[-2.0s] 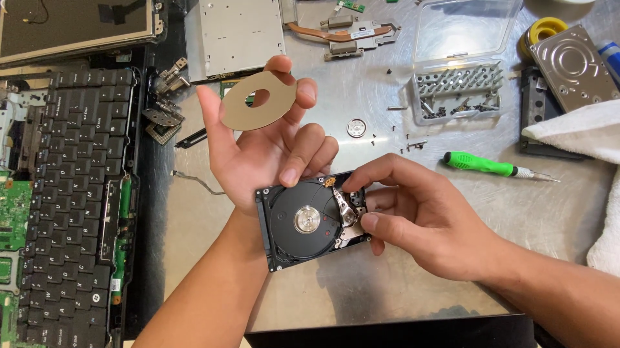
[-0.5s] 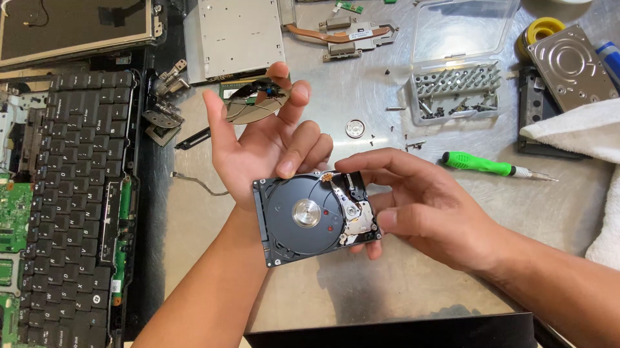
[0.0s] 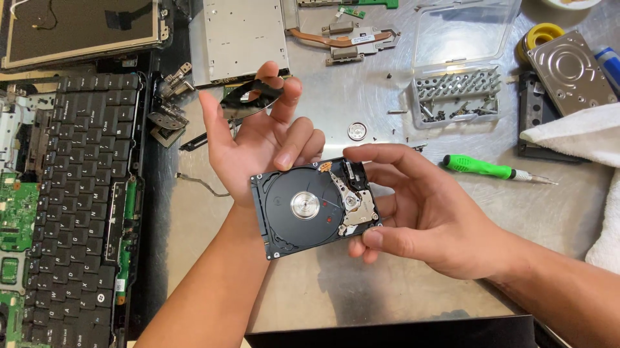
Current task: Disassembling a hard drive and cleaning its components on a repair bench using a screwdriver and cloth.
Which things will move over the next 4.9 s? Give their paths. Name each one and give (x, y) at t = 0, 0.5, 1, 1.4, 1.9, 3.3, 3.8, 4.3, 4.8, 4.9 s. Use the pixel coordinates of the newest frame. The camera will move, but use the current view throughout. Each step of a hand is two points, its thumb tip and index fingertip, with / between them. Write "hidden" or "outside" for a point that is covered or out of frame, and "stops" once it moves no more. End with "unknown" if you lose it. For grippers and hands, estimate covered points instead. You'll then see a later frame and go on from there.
open black hard drive chassis: (316, 207) (342, 176) (388, 129) (383, 123) (382, 123) (372, 127) (375, 131) (368, 138) stops
shiny hard drive platter: (252, 98) (227, 72) (375, 120) (378, 116) (369, 119) (364, 123) (361, 128) (355, 137) stops
left hand: (207, 95)/(273, 71) (184, 86)/(219, 30) (391, 172)/(350, 89) (385, 161)/(366, 77) (380, 151)/(357, 66) (315, 100)/(325, 60) (355, 128)/(339, 71) (361, 137)/(341, 74) (350, 127)/(339, 71) (348, 127)/(338, 70)
right hand: (366, 237)/(348, 152) (378, 213)/(375, 125) (401, 170)/(429, 85) (401, 169)/(432, 86) (402, 169)/(431, 86) (399, 174)/(406, 96) (394, 171)/(417, 86) (389, 178)/(407, 94) (388, 177)/(407, 92) (390, 174)/(409, 88)

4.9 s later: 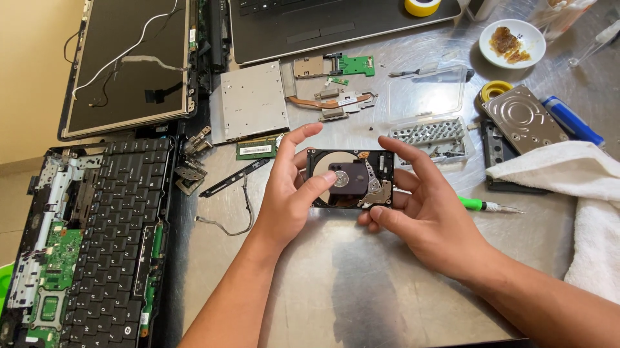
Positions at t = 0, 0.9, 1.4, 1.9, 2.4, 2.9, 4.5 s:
open black hard drive chassis: (350, 179) (343, 179) (341, 169) (343, 163) (361, 169) (365, 179) (315, 153)
shiny hard drive platter: (340, 179) (333, 179) (331, 171) (337, 172) (359, 179) (362, 190) (317, 156)
white cloth: (589, 196) (589, 196) (589, 196) (589, 196) (596, 226) (417, 211) outside
left hand: (331, 175)/(322, 129) (331, 177)/(316, 134) (330, 172)/(311, 127) (336, 172)/(327, 140) (357, 180)/(349, 147) (366, 195)/(360, 152) (312, 158)/(286, 134)
right hand: (369, 211)/(380, 141) (366, 211)/(356, 179) (374, 203)/(383, 150) (567, 180)/(591, 124) (617, 217)/outside (411, 170)/(424, 154) unknown

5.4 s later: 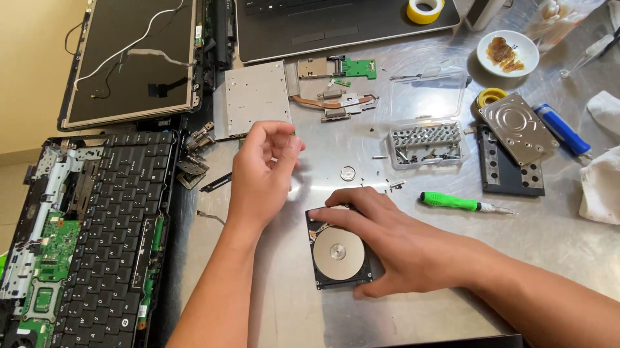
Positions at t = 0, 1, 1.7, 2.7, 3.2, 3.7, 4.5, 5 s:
green screwdriver: (459, 203) (439, 199) (410, 205) (406, 211) (409, 209) (427, 159) (413, 156) (420, 154)
small round metal spindle clamp: (348, 173) (333, 174) (332, 249) (336, 253) stops
left hand: (297, 141)/(295, 134) (329, 165)/(340, 144) (325, 250)/(332, 245) (334, 249)/(342, 251) (318, 235)/(315, 210) (351, 178)/(359, 169) (363, 183)/(366, 177) (370, 179)/(369, 176)
right hand: (357, 298)/(314, 214) (424, 193)/(418, 177) (406, 183)/(407, 165) (403, 194)/(399, 176) (406, 191)/(405, 172) (430, 151)/(445, 128) (421, 158)/(435, 137) (436, 154)/(455, 132)

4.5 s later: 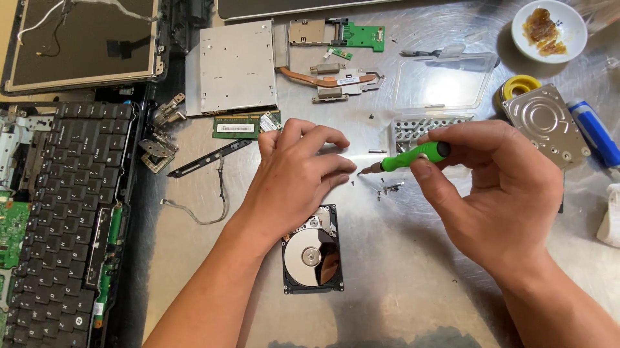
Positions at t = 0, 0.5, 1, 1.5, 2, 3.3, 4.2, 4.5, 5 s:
green screwdriver: (407, 159) (415, 156) (418, 155) (419, 154) (419, 155) (349, 256) (298, 301) (296, 301) (300, 295)
tiny screw: (356, 174) (354, 171) (354, 169) (353, 166) (352, 163) (307, 260) hidden hidden hidden
left hand: (349, 177)/(353, 171) (355, 175)/(355, 172) (352, 172)/(350, 172) (351, 169)/(349, 170) (349, 168)/(347, 166) (304, 255)/(326, 189) (305, 265)/(329, 196) stops
right hand: (417, 159)/(437, 135) (436, 157)/(464, 131) (440, 155)/(471, 129) (439, 156)/(469, 128) (436, 152)/(477, 135) (360, 261)/(373, 234) (310, 305)/(315, 306) (307, 309)/(308, 300) (312, 295)/(319, 290)

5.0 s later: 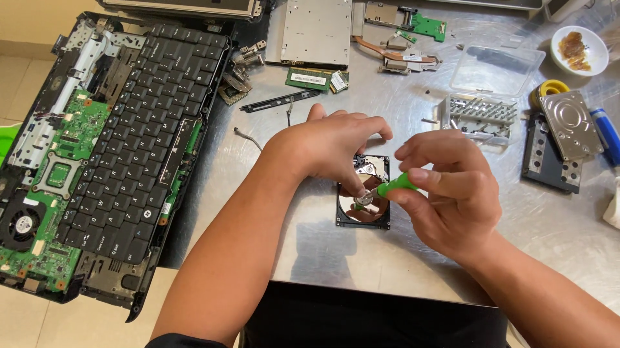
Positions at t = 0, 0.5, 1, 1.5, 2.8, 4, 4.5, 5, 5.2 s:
green screwdriver: (393, 186) (385, 188) (393, 181) (392, 184) (393, 179) (389, 180) (395, 182) (388, 174) (391, 184)
right hand: (402, 189)/(418, 176) (412, 198)/(409, 183) (408, 197)/(414, 171) (395, 192)/(413, 179) (400, 187)/(413, 174) (398, 192)/(409, 171) (394, 187)/(416, 175) (400, 175)/(410, 168) (390, 195)/(415, 176)

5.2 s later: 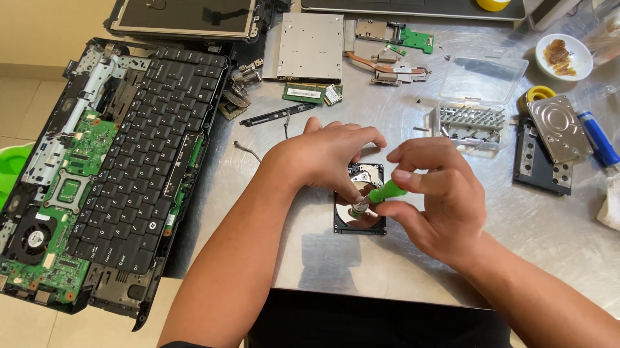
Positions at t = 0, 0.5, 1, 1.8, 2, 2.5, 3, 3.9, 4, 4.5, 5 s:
green screwdriver: (385, 191) (380, 187) (381, 185) (386, 190) (383, 190) (382, 185) (387, 198) (379, 189) (381, 190) (441, 175) (479, 202)
left hand: (355, 204)/(380, 155) (352, 204)/(378, 157) (354, 203)/(378, 158) (353, 202)/(381, 155) (354, 204)/(379, 161) (355, 203)/(375, 161) (355, 204)/(383, 156) (356, 200)/(384, 158) (357, 200)/(382, 160) (363, 206)/(381, 151) (395, 218)/(402, 168)
right hand: (384, 202)/(406, 183) (392, 187)/(398, 176) (395, 195)/(398, 177) (391, 198)/(409, 185) (390, 193)/(405, 186) (395, 185)/(401, 180) (386, 200)/(405, 189) (384, 191)/(396, 180) (384, 191)/(397, 182) (443, 181)/(464, 168) (487, 231)/(492, 231)

